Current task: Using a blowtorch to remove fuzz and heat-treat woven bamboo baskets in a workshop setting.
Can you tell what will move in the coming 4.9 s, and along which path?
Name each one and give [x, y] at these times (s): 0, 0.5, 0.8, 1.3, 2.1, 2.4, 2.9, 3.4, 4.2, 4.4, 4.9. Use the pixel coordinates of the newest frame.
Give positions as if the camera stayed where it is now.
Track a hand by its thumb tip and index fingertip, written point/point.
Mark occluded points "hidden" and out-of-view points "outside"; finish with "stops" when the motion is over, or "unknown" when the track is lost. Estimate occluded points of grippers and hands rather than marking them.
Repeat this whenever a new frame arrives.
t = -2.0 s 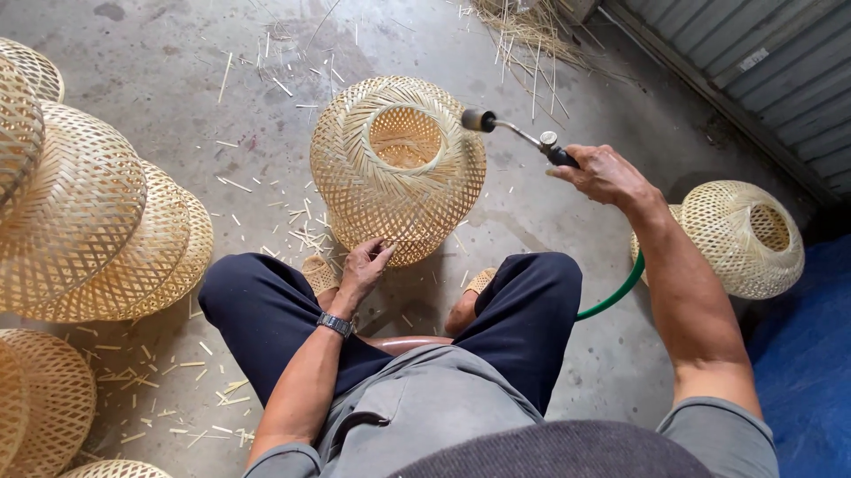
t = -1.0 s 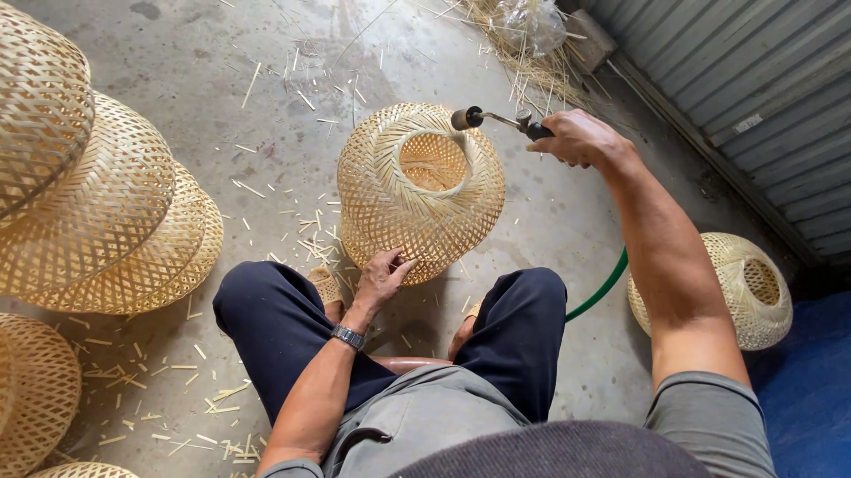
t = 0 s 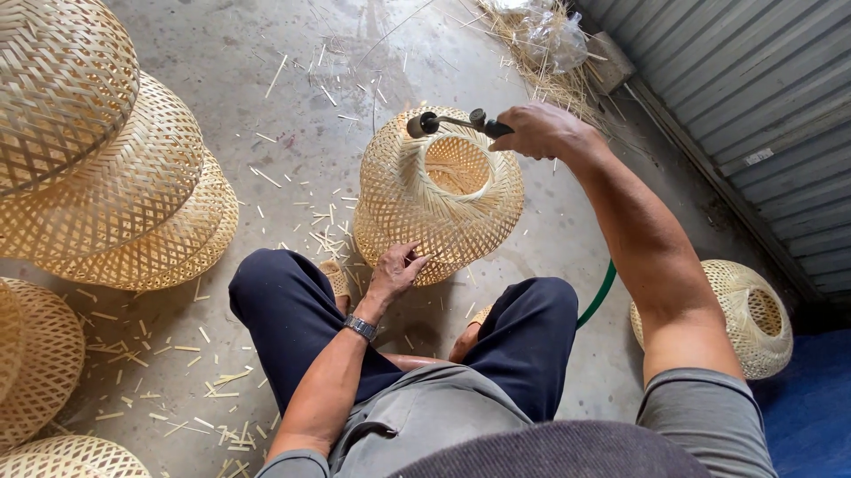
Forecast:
gas blowtorch with black handle and green hose: [463, 123] [453, 129] [442, 145] [442, 194] [507, 247] [522, 260] [536, 276] [552, 263] [584, 260] [577, 260] [604, 253]
left hand: [427, 259]/[419, 244] [426, 258]/[418, 244] [422, 255]/[414, 244] [371, 230]/[374, 232] [360, 222]/[363, 223] [362, 222]/[364, 223] [363, 222]/[365, 223] [365, 223]/[367, 223] [371, 224]/[373, 227] [373, 223]/[375, 227] [432, 227]/[419, 198]
right hand: [492, 148]/[513, 145] [480, 157]/[497, 150] [477, 178]/[489, 167] [485, 221]/[495, 207] [545, 289]/[558, 273] [560, 305]/[572, 295] [574, 319]/[589, 308] [584, 315]/[590, 300] [602, 310]/[605, 297] [600, 306]/[602, 290] [622, 299]/[614, 295]

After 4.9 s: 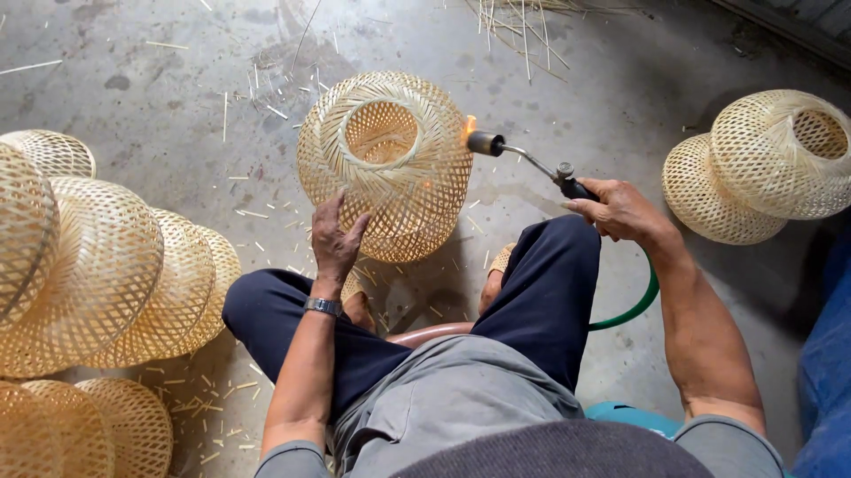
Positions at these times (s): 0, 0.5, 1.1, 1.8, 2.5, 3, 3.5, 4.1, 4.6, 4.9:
gas blowtorch with black handle and green hose: [537, 163] [526, 134] [538, 117] [518, 81] [437, 154] [432, 171] [422, 150] [420, 138] [441, 147] [437, 152]
wide round woven bamboo basket: [384, 153] [384, 156] [367, 132] [380, 147] [388, 172] [351, 168] [345, 109] [336, 97] [361, 84] [393, 90]
left hand: [364, 212]/[339, 190] [397, 223]/[385, 159] [363, 219]/[372, 176] [374, 211]/[393, 205] [410, 251]/[421, 183] [425, 204]/[415, 179] [403, 199]/[396, 193] [380, 180]/[374, 175] [376, 183]/[370, 176] [374, 187]/[370, 182]
right hand: [570, 202]/[567, 200] [555, 168]/[553, 164] [572, 156]/[565, 146] [559, 123]/[553, 98] [481, 198]/[478, 161] [470, 214]/[469, 179] [463, 173]/[462, 155] [472, 157]/[468, 142] [476, 151]/[473, 145] [479, 166]/[467, 155]

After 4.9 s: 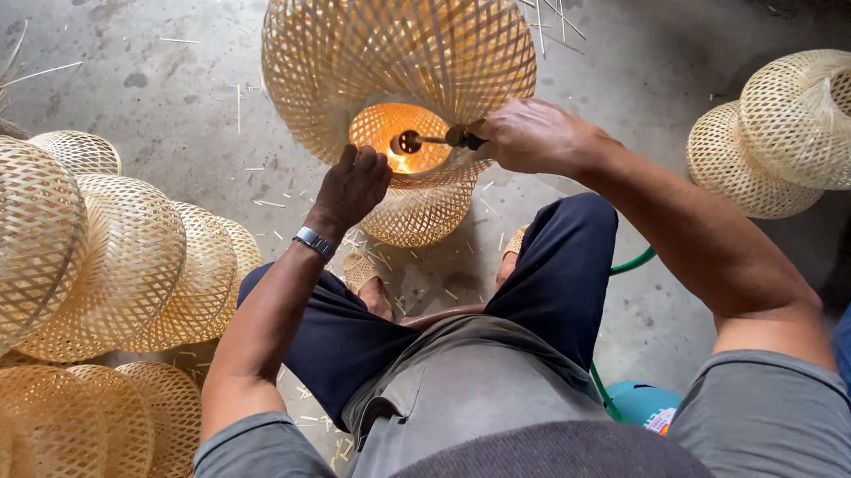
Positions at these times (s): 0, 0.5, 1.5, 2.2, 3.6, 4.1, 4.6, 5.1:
gas blowtorch with black handle and green hose: [441, 139] [431, 135] [441, 122] [451, 142] [451, 145] [444, 109] [465, 114] [442, 112]
wide round woven bamboo basket: [398, 74] [412, 73] [439, 92] [416, 172] [360, 102] [362, 87] [370, 84] [372, 86]
left hand: [380, 178]/[375, 172] [388, 183]/[386, 180] [406, 194]/[406, 184] [428, 198]/[423, 172] [430, 190]/[422, 179] [417, 185]/[410, 165] [416, 184]/[411, 166] [414, 181]/[426, 156]
right hand: [486, 154]/[474, 142] [476, 156]/[462, 129] [486, 150]/[475, 123] [487, 175]/[484, 145] [494, 156]/[489, 143] [484, 138]/[481, 116] [500, 127]/[502, 121] [485, 132]/[481, 107]

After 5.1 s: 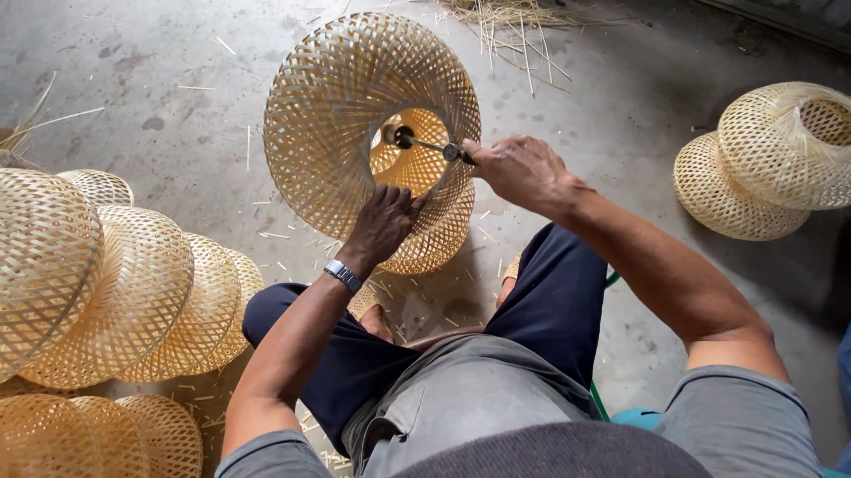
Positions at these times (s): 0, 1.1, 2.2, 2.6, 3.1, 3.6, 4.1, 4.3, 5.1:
gas blowtorch with black handle and green hose: [435, 147] [428, 168] [433, 147] [465, 132] [469, 151] [436, 188] [457, 146] [454, 163] [568, 84]
wide round woven bamboo basket: [371, 126] [385, 118] [414, 148] [388, 135] [381, 129] [418, 165] [378, 158] [371, 148] [280, 152]
left hand: [410, 211]/[422, 188] [414, 216]/[431, 190] [429, 240]/[450, 211] [432, 221]/[428, 209] [422, 222]/[411, 213] [430, 255]/[449, 225] [433, 229]/[433, 212] [423, 229]/[411, 222] [244, 192]/[236, 161]
right hand: [475, 164]/[471, 142] [473, 188]/[457, 163] [470, 183]/[461, 147] [501, 167]/[491, 133] [500, 176]/[505, 164] [475, 208]/[462, 179] [487, 182]/[482, 151] [493, 191]/[487, 168] [573, 153]/[577, 124]

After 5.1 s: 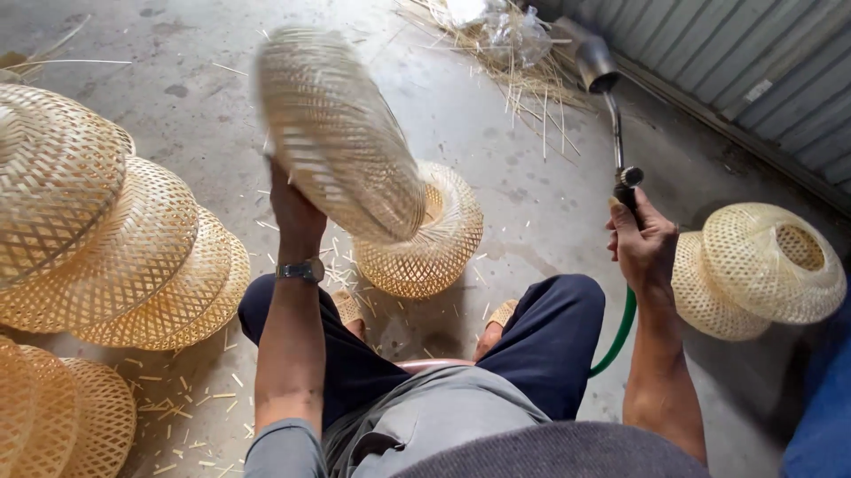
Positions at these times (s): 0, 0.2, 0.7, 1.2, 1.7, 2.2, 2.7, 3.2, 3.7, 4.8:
gas blowtorch with black handle and green hose: [618, 143] [564, 144] [496, 134] [455, 104] [498, 99] [469, 111] [490, 109] [539, 113] [586, 145] [542, 166]
wide round woven bamboo basket: [340, 135] [303, 140] [200, 127] [278, 141] [245, 143] [300, 148] [321, 149] [328, 127] [424, 195] [430, 185]
left hand: [298, 163]/[295, 133] [234, 185]/[258, 157] [167, 214]/[197, 202] [281, 205]/[286, 211] [238, 218]/[245, 206] [264, 216]/[286, 228] [293, 223]/[303, 201] [284, 164]/[297, 141] [444, 232]/[446, 192] [533, 206]/[529, 180]
right hand: [610, 204]/[617, 180] [569, 201]/[577, 177] [504, 182]/[513, 163] [461, 162]/[482, 136] [488, 155]/[513, 133] [475, 166]/[489, 144] [481, 171]/[493, 151] [536, 164]/[545, 146] [583, 195]/[589, 177] [543, 213]/[554, 197]

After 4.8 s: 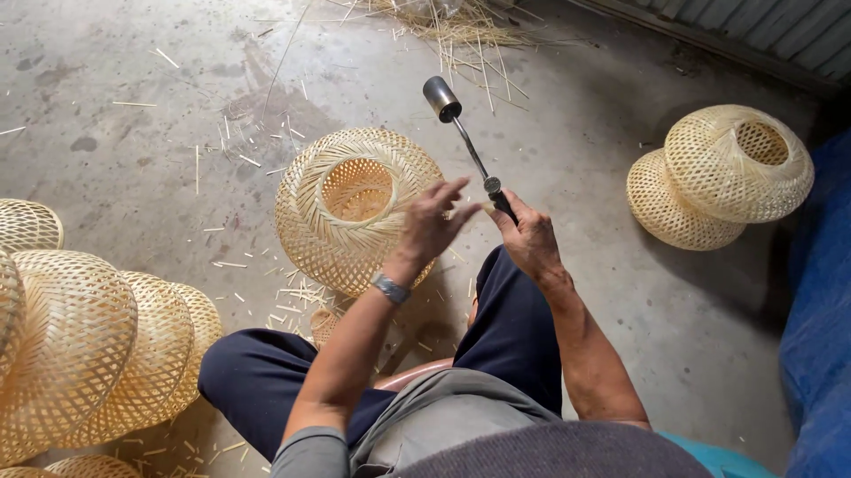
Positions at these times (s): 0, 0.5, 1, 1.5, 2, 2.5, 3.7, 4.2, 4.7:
gas blowtorch with black handle and green hose: [476, 159] [469, 167] [466, 168] [467, 169] [466, 178] stops
left hand: [477, 207]/[467, 179] [502, 203]/[489, 189] [500, 203]/[488, 189] [500, 205]/[488, 189] [500, 225]/[494, 183] [497, 221]/[492, 200] stops
right hand: [491, 211]/[499, 189] [489, 223]/[494, 203] [488, 224]/[493, 206] [488, 226]/[494, 200] [493, 233]/[500, 207] stops

